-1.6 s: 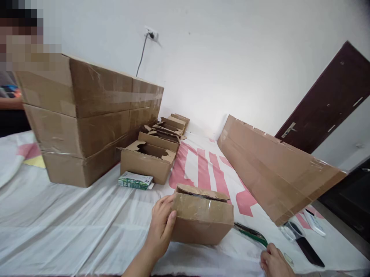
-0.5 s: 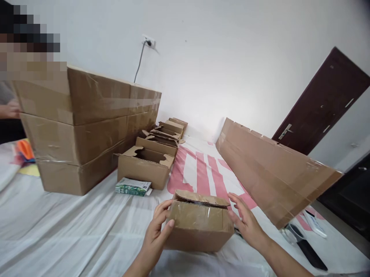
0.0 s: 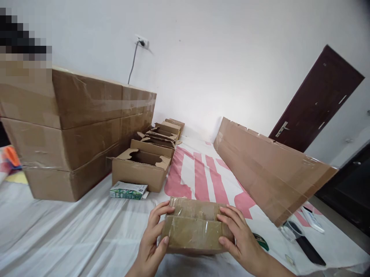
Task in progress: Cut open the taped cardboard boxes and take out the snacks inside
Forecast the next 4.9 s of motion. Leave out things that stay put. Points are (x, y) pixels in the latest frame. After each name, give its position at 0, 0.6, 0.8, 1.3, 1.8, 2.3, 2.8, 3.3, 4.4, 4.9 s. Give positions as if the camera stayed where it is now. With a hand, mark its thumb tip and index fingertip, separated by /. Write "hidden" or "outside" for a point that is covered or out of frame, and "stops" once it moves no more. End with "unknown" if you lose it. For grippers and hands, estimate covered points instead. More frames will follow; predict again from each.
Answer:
small cardboard box with taped flap: (194, 227) (198, 234) (198, 233) (197, 233) (174, 213) (202, 236) (202, 236) (203, 232) (191, 230) (186, 229)
Super Meal snack packet: hidden hidden hidden (203, 224) (203, 224) (203, 224) (203, 224) (202, 225) (242, 188) (232, 203)
left hand: (168, 234)/(176, 227) (166, 242)/(178, 224) (165, 245)/(176, 228) (179, 243)/(178, 221) (141, 210)/(144, 199) (168, 235)/(170, 239) (172, 243)/(173, 240) (173, 240)/(178, 226) (166, 223)/(163, 202) (157, 213)/(156, 204)
right hand: (221, 238)/(218, 218) (222, 250)/(219, 232) (225, 252)/(224, 241) outside/(215, 260) (230, 260)/(226, 240) (246, 248)/(236, 240) (216, 237)/(210, 219) (212, 229)/(213, 222) (258, 190)/(257, 190) (239, 205)/(238, 206)

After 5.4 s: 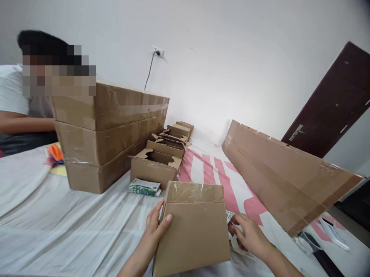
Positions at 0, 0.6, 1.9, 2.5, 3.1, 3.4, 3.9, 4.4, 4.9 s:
small cardboard box with taped flap: (194, 229) (180, 228) (191, 244) (191, 243) (192, 245) (191, 246) (191, 247) stops
green utility knife: hidden hidden (257, 213) (214, 222) (217, 231) (216, 232) (217, 237) (216, 237) (215, 241)
left hand: (167, 213)/(165, 200) (151, 217)/(157, 210) (170, 214)/(171, 222) (169, 215)/(171, 223) (170, 217)/(170, 227) (170, 217)/(171, 225) (172, 218)/(171, 228) (172, 218)/(172, 227) (175, 220)/(173, 230)
right hand: (233, 227)/(231, 226) (250, 236)/(244, 228) (265, 219)/(258, 207) (233, 232)/(220, 218) (229, 239)/(219, 226) (228, 241)/(218, 227) (229, 248)/(219, 235) (233, 249)/(220, 233) (229, 256)/(217, 240)

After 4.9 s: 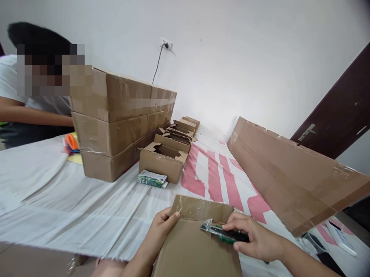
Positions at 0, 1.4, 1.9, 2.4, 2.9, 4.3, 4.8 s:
green utility knife: (225, 234) (230, 206) (208, 203) (217, 186) (228, 181) hidden hidden
right hand: (234, 250)/(222, 233) (223, 218)/(221, 197) (207, 209)/(210, 206) (214, 194)/(218, 192) (225, 188)/(227, 187) unknown

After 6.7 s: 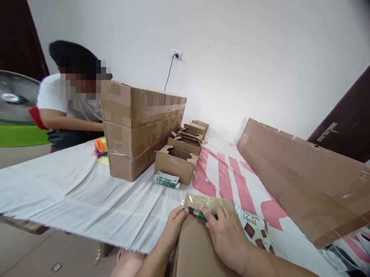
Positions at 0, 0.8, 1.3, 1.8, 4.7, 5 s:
small cardboard box with taped flap: (208, 240) (216, 240) (215, 243) (217, 239) (172, 201) (172, 201)
green utility knife: (203, 215) (206, 200) (188, 202) (228, 173) (315, 255) (315, 255)
Super Meal snack packet: (256, 231) (256, 231) (256, 231) (256, 231) (236, 193) (235, 194)
left hand: (192, 208)/(191, 215) (197, 212)/(201, 214) (196, 210)/(196, 220) (193, 212)/(197, 219) unknown
right hand: (211, 222)/(201, 207) (208, 205)/(206, 192) (197, 210)/(193, 201) (230, 181)/(229, 176) (232, 196)/(233, 193) (233, 199)/(235, 194)

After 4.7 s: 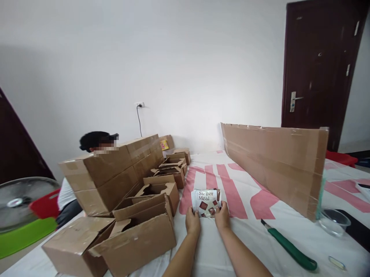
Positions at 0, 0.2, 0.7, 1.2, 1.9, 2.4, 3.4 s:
small cardboard box with taped flap: (138, 239) (138, 239) (138, 239) (143, 233) (154, 213) (159, 204) (161, 194)
Super Meal snack packet: (206, 203) (206, 204) (202, 214) (180, 243) (181, 241) (180, 239) (178, 239)
empty cardboard box with notched flaps: (156, 194) (156, 194) (156, 194) (156, 194) (160, 183) (164, 177) (166, 173)
right hand: (217, 205)/(218, 202) (218, 207)/(220, 202) (212, 212)/(211, 208) (195, 243)/(192, 236) (199, 237)/(194, 231) (198, 236)/(194, 230) (193, 231)/(192, 228)

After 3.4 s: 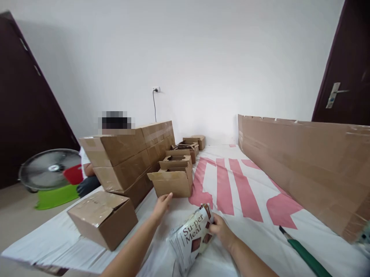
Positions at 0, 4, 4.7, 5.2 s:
green utility knife: (304, 252) (304, 252) (304, 252) (289, 247)
Super Meal snack packet: (192, 237) (156, 204) stops
small tape-sealed cardboard box: (104, 219) (104, 221) (190, 247) (198, 249)
left hand: (171, 191)/(172, 194) (89, 207)/(79, 215) (171, 241)/(162, 223) (181, 248)/(181, 231)
right hand: (203, 225)/(202, 221) (205, 223)/(205, 224) (212, 209)/(212, 212) (290, 250)/(289, 241)

